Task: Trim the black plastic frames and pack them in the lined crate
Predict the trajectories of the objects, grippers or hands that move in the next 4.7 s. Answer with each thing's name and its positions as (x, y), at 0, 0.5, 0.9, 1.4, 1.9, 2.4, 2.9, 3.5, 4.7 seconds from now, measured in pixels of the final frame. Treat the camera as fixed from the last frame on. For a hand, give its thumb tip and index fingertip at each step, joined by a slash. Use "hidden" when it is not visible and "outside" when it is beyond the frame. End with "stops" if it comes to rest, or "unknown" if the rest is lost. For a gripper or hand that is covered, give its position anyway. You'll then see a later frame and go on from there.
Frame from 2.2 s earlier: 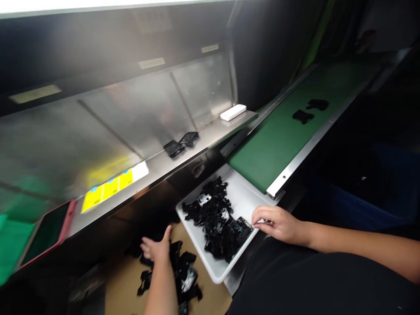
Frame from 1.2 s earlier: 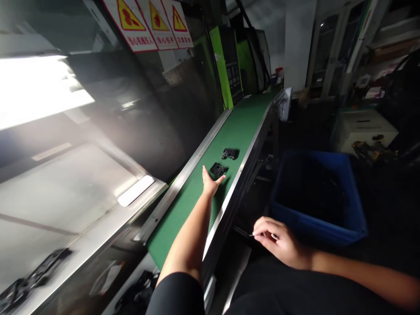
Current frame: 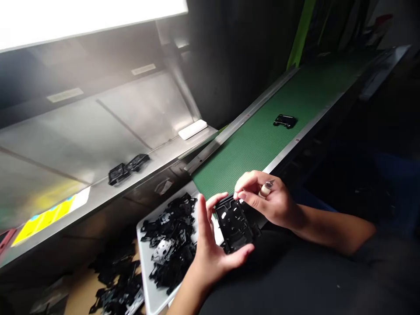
black plastic frame: (234, 224) (155, 299) (139, 259) hidden hidden hidden hidden hidden hidden
black plastic frame: (285, 121) (285, 121) (285, 121) (285, 121) (285, 121) (280, 118) (292, 129) (237, 195) (139, 290)
small trimming knife: (266, 189) (206, 235) (201, 252) (234, 230) (301, 190) (357, 172) (377, 147) (269, 185) (167, 281)
left hand: (249, 246)/(198, 197) (197, 301)/(137, 245) (157, 250)/(143, 237) (135, 231)/(122, 231) (231, 152)/(228, 148) (280, 120)/(272, 114) (292, 149)/(267, 118) (255, 217)/(210, 174) (178, 289)/(144, 245)
right hand: (240, 196)/(238, 195) (174, 248)/(183, 240) (181, 255)/(182, 253) (214, 231)/(216, 231) (279, 185)/(278, 188) (332, 166)/(327, 170) (341, 145)/(338, 147) (242, 201)/(244, 199) (144, 295)/(148, 297)

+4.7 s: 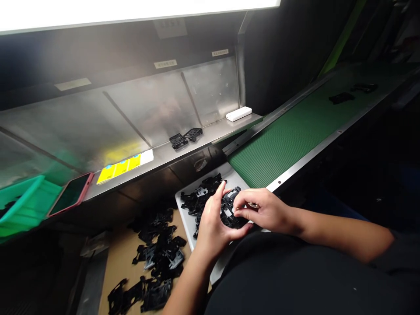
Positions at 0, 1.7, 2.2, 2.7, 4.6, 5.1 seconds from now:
black plastic frame: (341, 98) hidden (334, 91) (351, 100) hidden hidden
small trimming knife: (253, 206) (412, 139) outside (384, 127) (307, 170) (390, 135)
thin metal pin: hidden hidden (388, 139) (357, 130) (287, 176) (363, 137)
right hand: (235, 213)/(237, 216) (385, 135)/(383, 139) (395, 135)/(391, 140) (362, 126)/(361, 129) (288, 171)/(288, 172) (370, 131)/(366, 137)

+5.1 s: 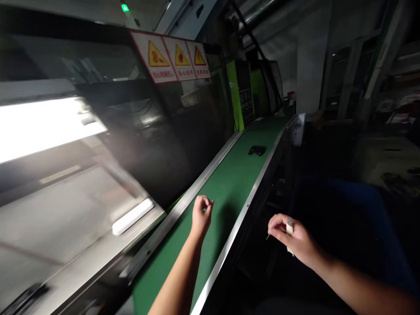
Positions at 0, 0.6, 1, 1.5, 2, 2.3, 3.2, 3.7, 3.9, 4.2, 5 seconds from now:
black plastic frame: (257, 151) (254, 150) (258, 159) outside hidden hidden outside hidden outside hidden hidden
small trimming knife: (289, 230) (352, 220) (330, 203) (226, 310) hidden hidden outside outside outside hidden hidden
thin metal pin: (268, 237) (325, 219) (306, 204) hidden hidden hidden hidden hidden hidden hidden hidden
left hand: (211, 199)/(209, 198) (256, 149)/(249, 145) (262, 171)/(240, 152) outside unknown
right hand: (270, 228)/(272, 233) (327, 212)/(325, 218) (309, 198)/(308, 204) outside unknown

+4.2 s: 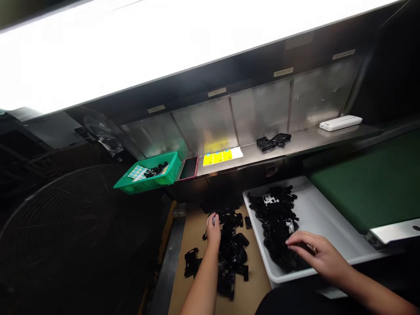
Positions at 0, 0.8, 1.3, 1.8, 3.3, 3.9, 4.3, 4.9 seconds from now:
black plastic frame: hidden hidden hidden hidden (221, 264) (243, 276) (267, 284) (295, 272)
small trimming knife: (310, 249) hidden hidden hidden (249, 246) (256, 279) (283, 289) (330, 253)
left hand: (219, 216)/(215, 214) (230, 312)/(220, 292) outside/(226, 300) (220, 312)/(216, 304) (214, 275)/(209, 243) (262, 299)/(224, 248) (293, 312)/(241, 255) outside/(260, 250)

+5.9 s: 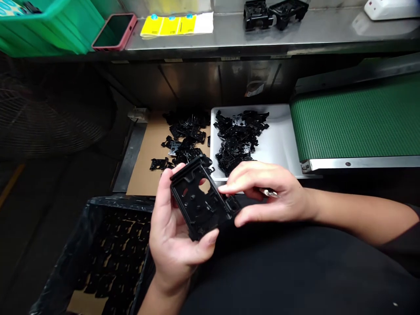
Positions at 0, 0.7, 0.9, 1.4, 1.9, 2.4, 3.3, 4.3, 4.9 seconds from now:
black plastic frame: (202, 199) (215, 187) (212, 197) (217, 206) (206, 199) (149, 221) outside hidden hidden
small trimming knife: (268, 192) (267, 184) (273, 197) (278, 196) (278, 185) (224, 195) outside (109, 273) (151, 222)
left hand: (221, 226)/(168, 173) (217, 210)/(198, 169) (230, 228)/(179, 179) (240, 248)/(202, 207) (233, 244)/(158, 185) (183, 251)/(93, 213) outside unknown
right hand: (238, 229)/(222, 194) (235, 205)/(233, 189) (247, 217)/(237, 202) (251, 222)/(242, 205) (243, 217)/(238, 196) (192, 231)/(185, 214) outside (101, 287)/(105, 282) (144, 229)/(138, 228)

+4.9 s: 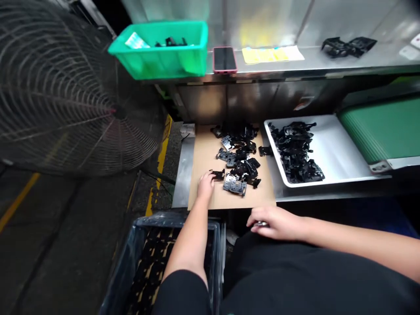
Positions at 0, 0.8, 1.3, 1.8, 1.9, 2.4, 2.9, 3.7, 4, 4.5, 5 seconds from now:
black plastic frame: (217, 175) (271, 159) (268, 170) (277, 178) (278, 180) (280, 182) (292, 177) (301, 194) (304, 180) (308, 166) (307, 178)
small trimming knife: (261, 224) (299, 137) (305, 152) (313, 173) (313, 175) (316, 181) (349, 165) (371, 157) (380, 168) (373, 156) (385, 171)
left hand: (217, 173)/(216, 170) (296, 171)/(264, 156) (281, 171)/(261, 152) (309, 184)/(266, 160) (312, 185)/(267, 161) (315, 189)/(272, 161) (330, 194)/(272, 158) (361, 224)/(288, 163) (362, 194)/(286, 157) (331, 162)/(328, 159) (351, 199)/(294, 156)
right hand: (255, 233)/(249, 232) (289, 146)/(277, 144) (327, 144)/(306, 155) (323, 170)/(318, 174) (324, 171)/(318, 176) (329, 180)/(323, 185) (338, 191)/(321, 170) (362, 183)/(340, 154) (362, 187)/(352, 171) (357, 167)/(346, 164) (365, 190)/(357, 176)

